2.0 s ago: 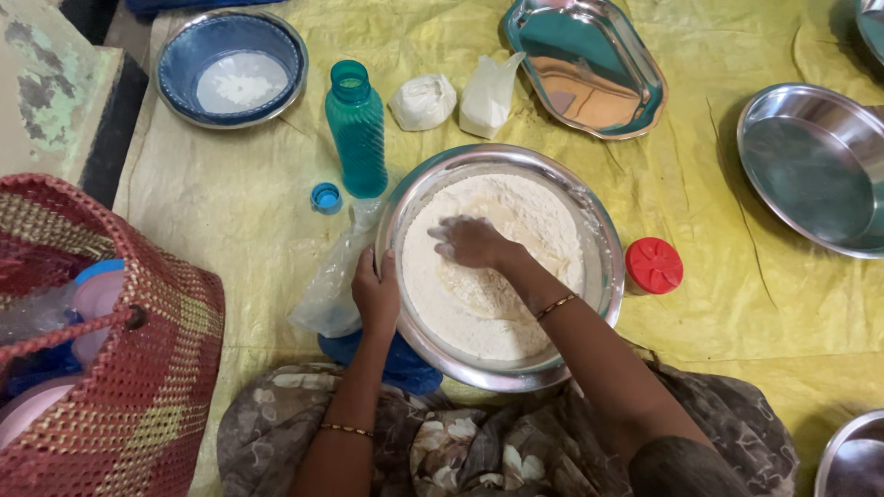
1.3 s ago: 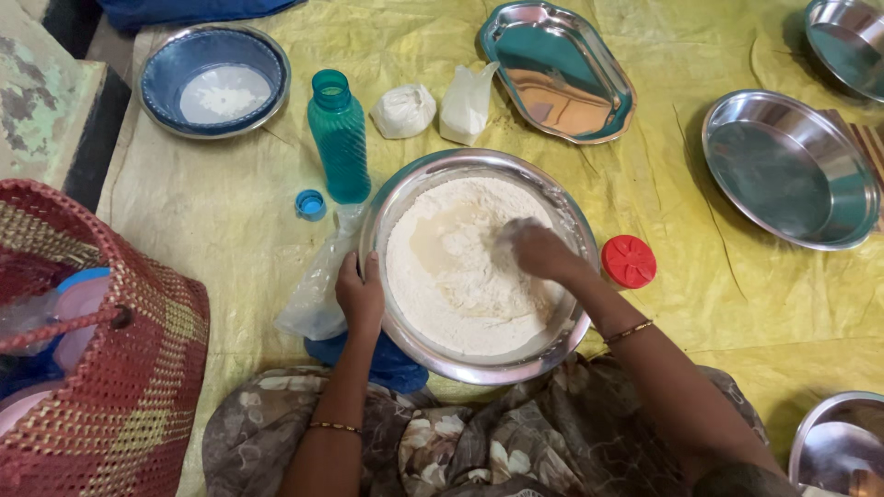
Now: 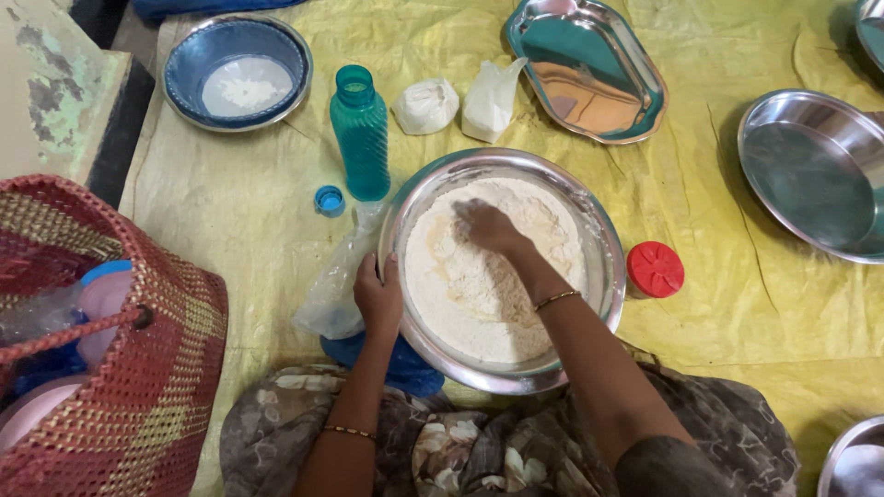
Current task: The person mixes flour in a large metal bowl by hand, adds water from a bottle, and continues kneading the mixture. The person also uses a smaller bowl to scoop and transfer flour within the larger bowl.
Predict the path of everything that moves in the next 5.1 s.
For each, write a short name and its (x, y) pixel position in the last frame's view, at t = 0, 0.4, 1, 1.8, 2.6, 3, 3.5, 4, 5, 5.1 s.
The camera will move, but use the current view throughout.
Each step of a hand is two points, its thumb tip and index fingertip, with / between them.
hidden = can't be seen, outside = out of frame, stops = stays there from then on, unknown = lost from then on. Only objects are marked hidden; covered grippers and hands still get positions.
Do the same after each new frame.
right hand: (458, 222)/(453, 205) (488, 296)/(476, 285) (491, 259)/(477, 250) (520, 297)/(502, 300) (509, 242)/(490, 225) (493, 296)/(477, 286) (484, 210)/(484, 196) (493, 305)/(476, 293) (407, 261)/(412, 244) (416, 294)/(415, 273)

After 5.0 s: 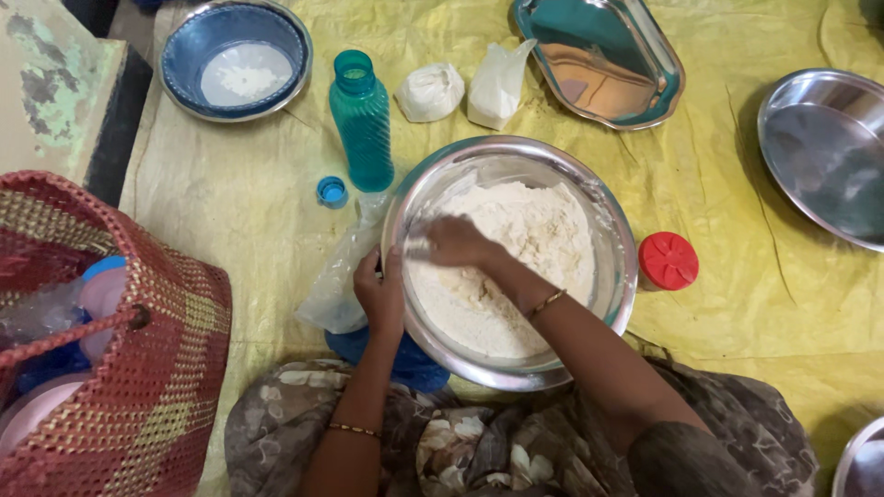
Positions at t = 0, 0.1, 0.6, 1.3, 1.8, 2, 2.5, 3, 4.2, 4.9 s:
right hand: (410, 256)/(416, 237) (419, 289)/(419, 268) (520, 304)/(495, 277) (442, 276)/(434, 246) (526, 293)/(501, 255) (518, 239)/(497, 202) (462, 318)/(443, 284) (521, 232)/(496, 211) (563, 233)/(575, 212) (537, 251)/(544, 221)

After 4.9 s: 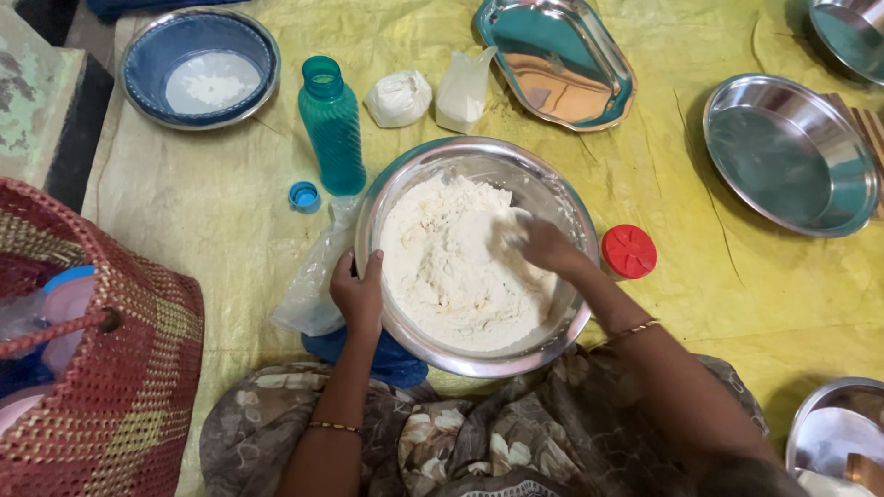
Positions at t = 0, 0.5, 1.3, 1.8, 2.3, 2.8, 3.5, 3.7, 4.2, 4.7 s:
right hand: (510, 246)/(515, 218) (498, 276)/(503, 225) (420, 197)/(428, 201) (463, 326)/(450, 329) (510, 262)/(485, 251) (428, 295)/(415, 265) (507, 247)/(503, 212) (506, 243)/(500, 213) (498, 205)/(502, 188) (405, 257)/(401, 229)

